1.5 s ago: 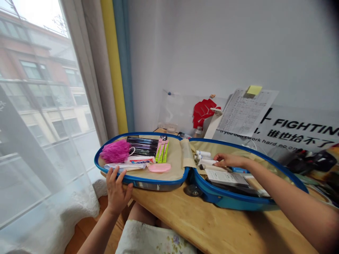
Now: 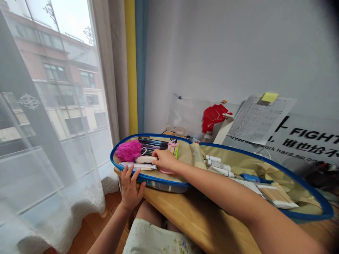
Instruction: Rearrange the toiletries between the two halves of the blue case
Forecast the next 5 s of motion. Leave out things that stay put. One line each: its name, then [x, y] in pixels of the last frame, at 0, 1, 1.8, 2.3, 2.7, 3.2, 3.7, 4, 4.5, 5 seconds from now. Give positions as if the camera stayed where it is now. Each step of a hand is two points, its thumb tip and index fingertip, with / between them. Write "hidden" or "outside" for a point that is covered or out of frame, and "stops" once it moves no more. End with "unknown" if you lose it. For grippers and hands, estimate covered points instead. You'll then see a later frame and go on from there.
white squeeze tube: [222, 171] [222, 171] [173, 144] [149, 153] stops
small white bottle: [213, 158] [213, 158] [213, 158] [213, 158] [213, 158] [213, 158] [213, 158] [213, 156] [156, 146] [150, 149]
right hand: [153, 162]/[153, 158] [224, 172]/[222, 170] [179, 147]/[178, 145] [152, 154]/[153, 152] [154, 153]/[155, 150] [212, 155]/[209, 154] [221, 167]/[219, 164] [220, 157]/[218, 155] [159, 147]/[161, 145] [150, 151]/[151, 148]

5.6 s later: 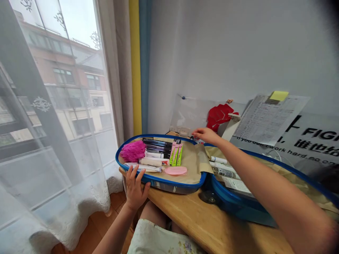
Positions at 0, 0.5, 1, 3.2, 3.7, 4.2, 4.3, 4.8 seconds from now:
small white bottle: [219, 159] [219, 159] [220, 151] [153, 149] stops
slim white stick tube: [216, 164] [216, 164] [216, 164] [215, 159] [216, 148] [176, 161] [174, 163] [172, 164]
right hand: [193, 136]/[191, 137] [222, 164]/[216, 160] [222, 156]/[220, 154] [221, 161]/[218, 161] [218, 151]/[217, 151] [181, 160]/[180, 160] [176, 162]/[177, 162] [177, 167]/[174, 164]

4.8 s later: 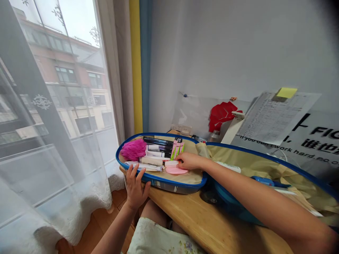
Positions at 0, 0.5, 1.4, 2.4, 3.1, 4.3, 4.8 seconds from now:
white rectangular box: [248, 187] [248, 187] [248, 187] [228, 144] [148, 137] [151, 139] [151, 139]
tall black bottle: [255, 199] [255, 199] [255, 199] [255, 199] hidden [257, 199] [234, 164]
right hand: [178, 167]/[175, 164] [176, 164]/[176, 164] [229, 169]/[228, 166] [243, 151]/[231, 141] [153, 140]/[154, 136] [265, 211]/[243, 199] [234, 164]/[222, 155]

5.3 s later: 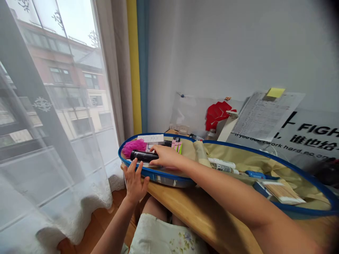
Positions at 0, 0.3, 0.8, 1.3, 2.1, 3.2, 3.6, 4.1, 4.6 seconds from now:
white spray bottle: [222, 163] [222, 163] [222, 163] [222, 163] [219, 161] [160, 150] [156, 152] stops
left hand: [147, 175]/[141, 162] [147, 167]/[145, 153] [150, 166]/[151, 155] [149, 168]/[149, 156] stops
right hand: [150, 164]/[150, 152] [153, 169]/[146, 147] [154, 171]/[152, 142] [220, 158]/[217, 156] [213, 159]/[213, 157] [167, 153]/[163, 147] [155, 156]/[150, 157] [181, 138]/[177, 139] [220, 154]/[220, 152]

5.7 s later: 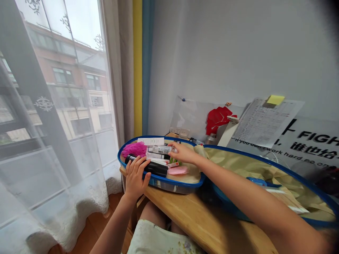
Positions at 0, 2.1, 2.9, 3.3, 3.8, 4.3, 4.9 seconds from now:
clear bottle with white cap: [163, 150] [158, 157] stops
small clear vial: hidden [233, 174] [183, 147] [179, 156] [175, 161] [178, 160] [175, 164]
right hand: [170, 153]/[167, 146] [228, 163]/[229, 160] [184, 148]/[184, 151] [179, 155]/[180, 159] [176, 164]/[174, 164] [179, 159]/[176, 160] [179, 164]/[174, 164]

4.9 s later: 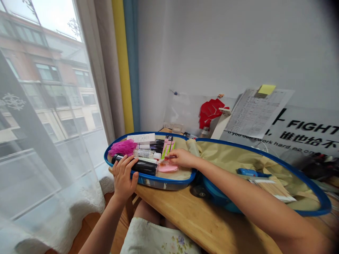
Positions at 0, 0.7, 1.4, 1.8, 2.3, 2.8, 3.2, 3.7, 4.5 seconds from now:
small blue case: [247, 172] [247, 172] [247, 172] [247, 172] [245, 170] [243, 169] [226, 143] [160, 140] [140, 144]
right hand: [170, 160]/[165, 161] [171, 160]/[164, 160] [169, 164]/[168, 162] [178, 144]/[174, 144] unknown

